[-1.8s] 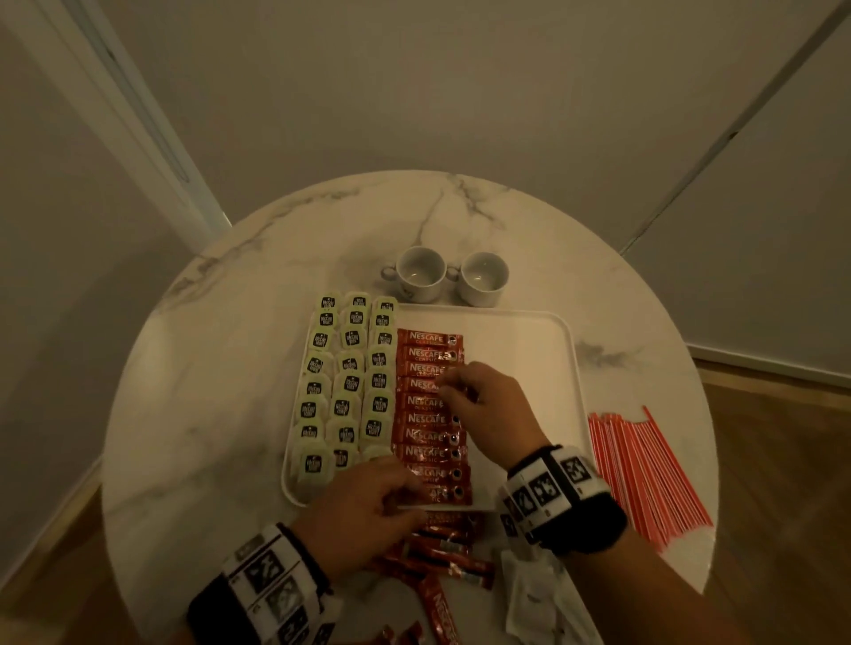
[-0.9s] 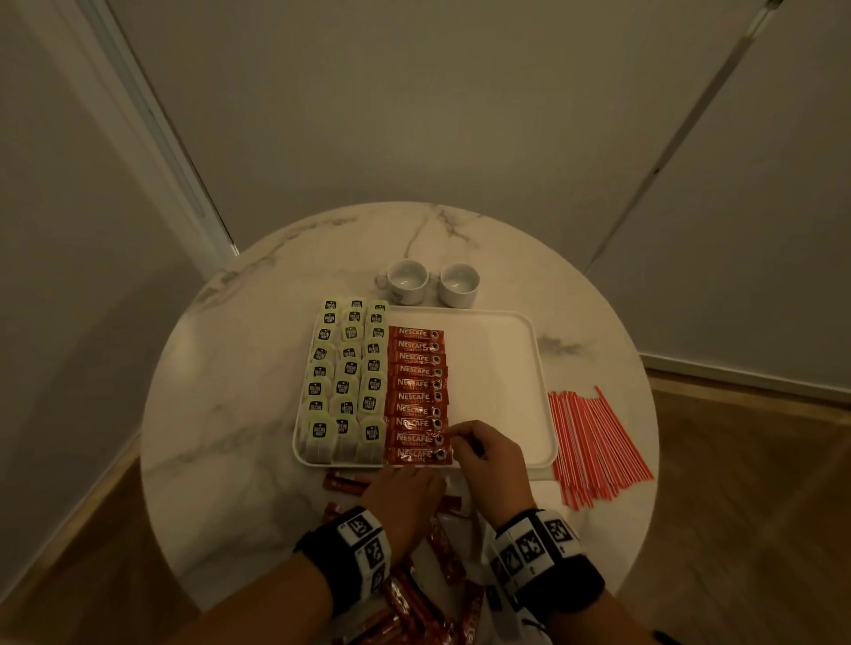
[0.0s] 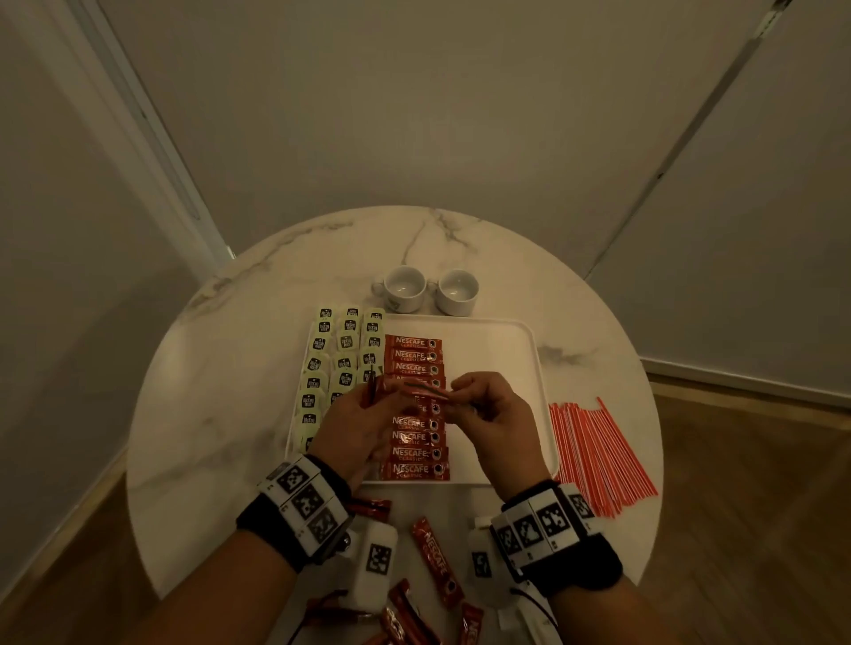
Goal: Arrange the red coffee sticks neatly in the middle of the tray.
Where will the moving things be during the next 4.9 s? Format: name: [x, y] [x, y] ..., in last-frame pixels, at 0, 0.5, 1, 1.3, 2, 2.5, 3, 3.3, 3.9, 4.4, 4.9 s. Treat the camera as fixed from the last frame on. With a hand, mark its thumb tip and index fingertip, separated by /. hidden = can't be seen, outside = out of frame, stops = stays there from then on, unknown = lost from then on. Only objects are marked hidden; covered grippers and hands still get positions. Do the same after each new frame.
red Nescafe coffee stick: [419, 387] [402, 393] [422, 376] [430, 326] [411, 331] stops
red Nescafe coffee stick: hidden hidden hidden hidden hidden hidden hidden [372, 344] [397, 332] [400, 344] [397, 341]
bunch of red coffee sticks: [386, 386] [372, 364] [387, 379] [350, 357] [345, 362] [352, 363] [359, 354] [364, 333] [363, 328] [356, 327] [353, 320]
left hand: [407, 391]/[413, 390] [402, 372]/[405, 370] [410, 394]/[407, 397] [370, 361]/[370, 376] [362, 363]/[365, 373] [370, 364]/[372, 376] [377, 359]/[378, 370] [373, 341]/[386, 342] [392, 341]/[390, 339] [379, 343]/[387, 342] [374, 330]/[379, 333]
right hand: [445, 411]/[454, 400] [418, 411]/[403, 408] [439, 353]/[438, 358] [458, 331]/[453, 320] [435, 323]/[429, 319] [426, 321]/[420, 324] [419, 325]/[403, 320] [389, 322]/[379, 307] [407, 318]/[410, 316] [418, 338]/[405, 336] [421, 335]/[410, 331]

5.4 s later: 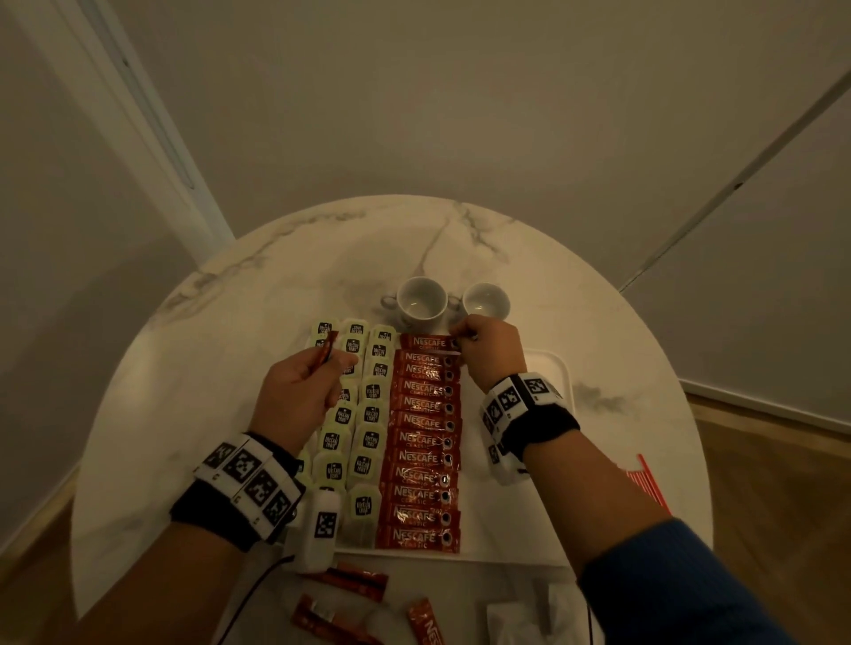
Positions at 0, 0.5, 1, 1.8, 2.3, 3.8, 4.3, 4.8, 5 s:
bunch of red coffee sticks: [324, 351] [331, 349] [326, 359] [342, 636] [360, 628] [354, 502] [371, 493] [432, 509] [442, 503]
red Nescafe coffee stick: [425, 622] [425, 622] [425, 622] [425, 622] [408, 611] [483, 536] [485, 539] [505, 562] [505, 562]
red Nescafe coffee stick: hidden hidden hidden hidden hidden hidden hidden [451, 533] [471, 526]
left hand: [343, 351]/[357, 358] [342, 351]/[358, 356] [340, 361]/[355, 367] outside/[386, 567] [350, 630]/[349, 593] [386, 519]/[393, 515] [409, 520]/[412, 519] [466, 518]/[482, 508] [478, 523]/[487, 511]
right hand: [462, 335]/[449, 333] [451, 339]/[438, 342] [437, 353]/[427, 350] [398, 554]/[383, 543] [401, 635]/[414, 606] [503, 537]/[487, 526] [508, 523]/[492, 513] [470, 500]/[460, 494] [485, 497]/[487, 510]

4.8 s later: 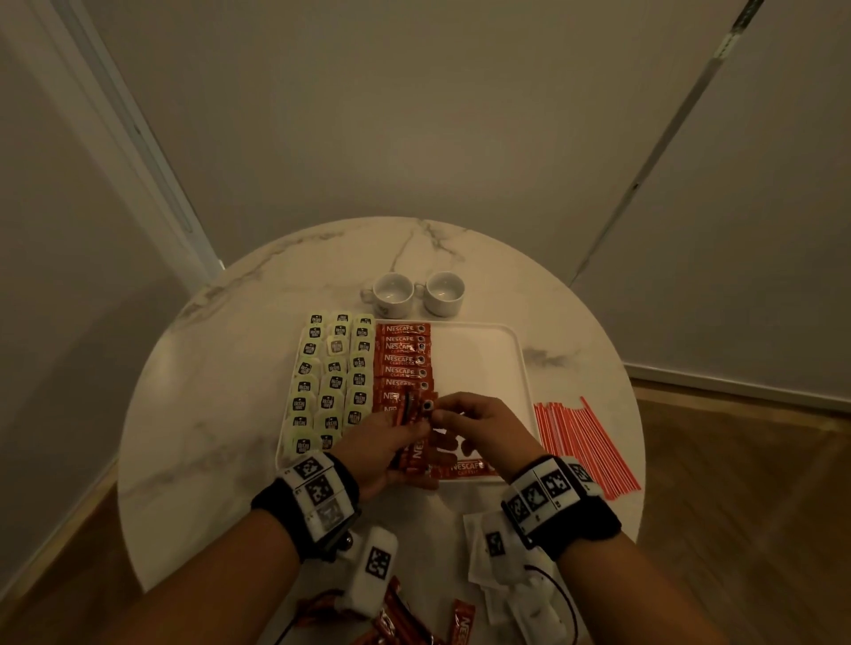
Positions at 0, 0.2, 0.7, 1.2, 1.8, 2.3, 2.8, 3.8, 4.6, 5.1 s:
bunch of red coffee sticks: [407, 419] [414, 416] [423, 416] [435, 420] [459, 494] [459, 493] [440, 397] [437, 401] hidden hidden
red Nescafe coffee stick: [422, 432] [436, 427] [444, 425] [474, 431] [465, 450] [463, 453] [472, 449] stops
red Nescafe coffee stick: hidden hidden hidden hidden hidden hidden [436, 431] [456, 419] [460, 436] [462, 438]
left hand: [432, 421]/[445, 417] [441, 424]/[449, 421] [453, 436]/[452, 427] [440, 425]/[439, 447] [458, 474]/[461, 454] [454, 484]/[459, 453] [454, 423]/[450, 424] [453, 411]/[456, 426] [452, 499]/[465, 485] [456, 493]/[462, 467]
right hand: [435, 412]/[428, 412] [447, 411]/[448, 418] [456, 393]/[454, 402] [499, 427]/[488, 424] [473, 442]/[464, 442] [473, 447]/[465, 443] [458, 405]/[452, 405] [459, 412]/[451, 408] [478, 430]/[461, 430] [477, 421]/[461, 422]

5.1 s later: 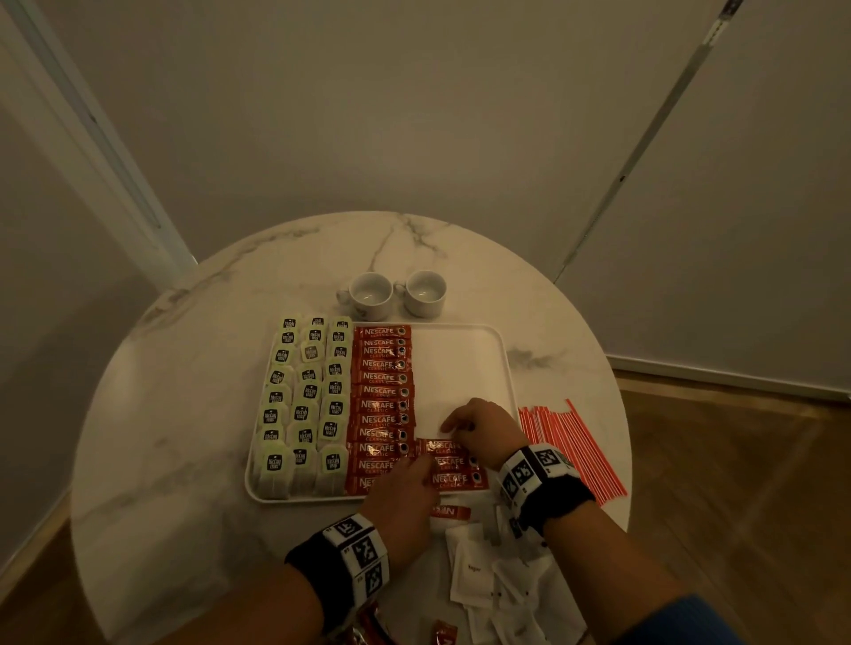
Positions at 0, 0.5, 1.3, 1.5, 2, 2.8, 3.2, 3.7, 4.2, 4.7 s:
red Nescafe coffee stick: [449, 512] [424, 420] [447, 377] [456, 370] [438, 420] [433, 436] [430, 436] [429, 438] [428, 438] [445, 435]
left hand: [437, 508]/[444, 479] [427, 430]/[433, 426] [437, 394]/[439, 391] [437, 411]/[441, 412] [441, 492]/[452, 450] [438, 503]/[456, 473] [440, 506]/[452, 472] [442, 508]/[455, 472] [442, 508]/[458, 472] [391, 493]/[387, 496]
right hand: [459, 429]/[443, 430] [436, 410]/[433, 406] [442, 387]/[442, 383] [460, 374]/[457, 357] [448, 412]/[439, 405] [439, 422]/[427, 419] [440, 429]/[432, 425] [438, 437]/[426, 426] [434, 439]/[428, 431] [459, 431]/[460, 434]

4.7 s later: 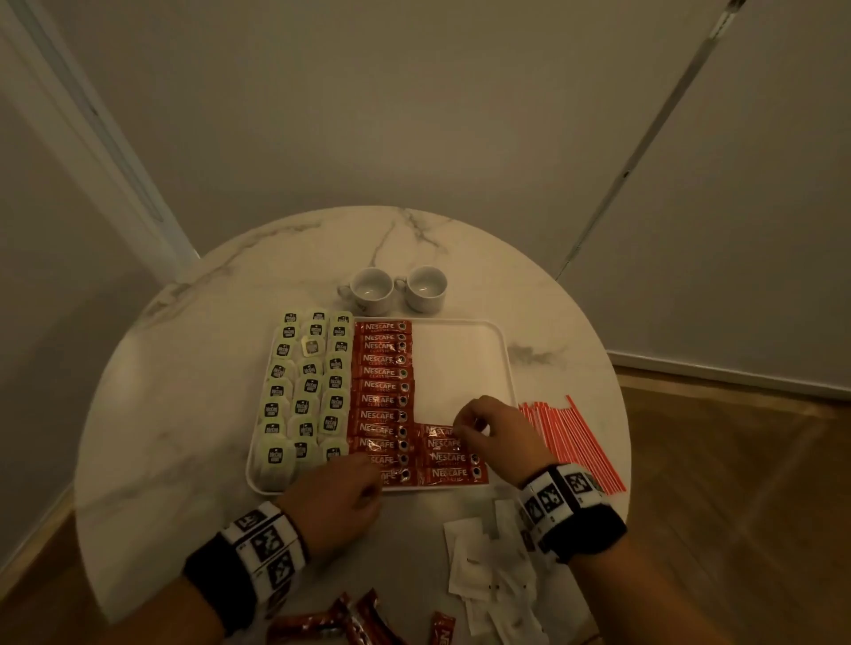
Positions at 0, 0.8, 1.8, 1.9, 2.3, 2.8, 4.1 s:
red Nescafe coffee stick: hidden hidden [377, 561] [376, 548] [406, 479] [411, 440] [439, 414]
bunch of red coffee sticks: [359, 622] outside outside outside [313, 494] [373, 428] [373, 436]
left hand: [388, 489]/[385, 491] [306, 614]/[324, 577] outside/[352, 601] outside/[343, 623] [348, 502]/[357, 488] [392, 451]/[391, 446] [386, 452]/[389, 460]
right hand: [457, 428]/[458, 431] outside/[383, 626] [390, 539]/[387, 547] [394, 527]/[389, 543] [398, 495]/[399, 497] [431, 414]/[423, 443] [447, 411]/[440, 407]

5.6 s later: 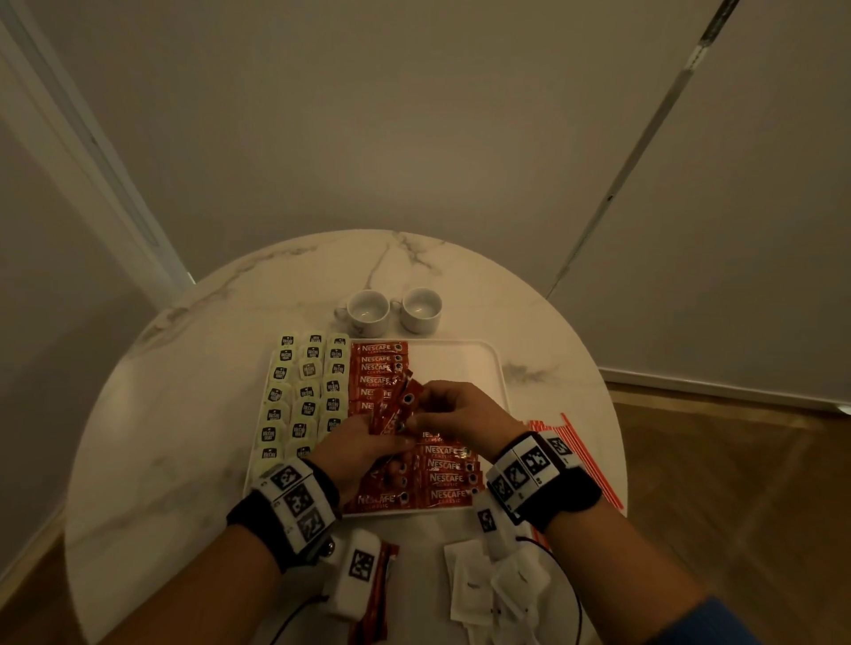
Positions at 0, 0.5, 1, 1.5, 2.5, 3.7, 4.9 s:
red Nescafe coffee stick: [402, 410] [424, 411] [422, 405] [438, 408] [442, 418] [432, 422] [443, 419]
bunch of red coffee sticks: [387, 406] [393, 399] [402, 384] [390, 396] [424, 452] [432, 501] [371, 361]
left hand: [413, 445]/[414, 436] [409, 429]/[408, 427] [412, 402]/[406, 420] [398, 404]/[400, 427] [414, 449]/[428, 433] [426, 496]/[444, 489] [402, 384]/[402, 392]
right hand: [412, 422]/[408, 413] [447, 397]/[434, 395] [434, 394]/[428, 392] [448, 405]/[441, 402] [461, 398]/[451, 395] [441, 415]/[431, 414] [439, 373]/[429, 363]

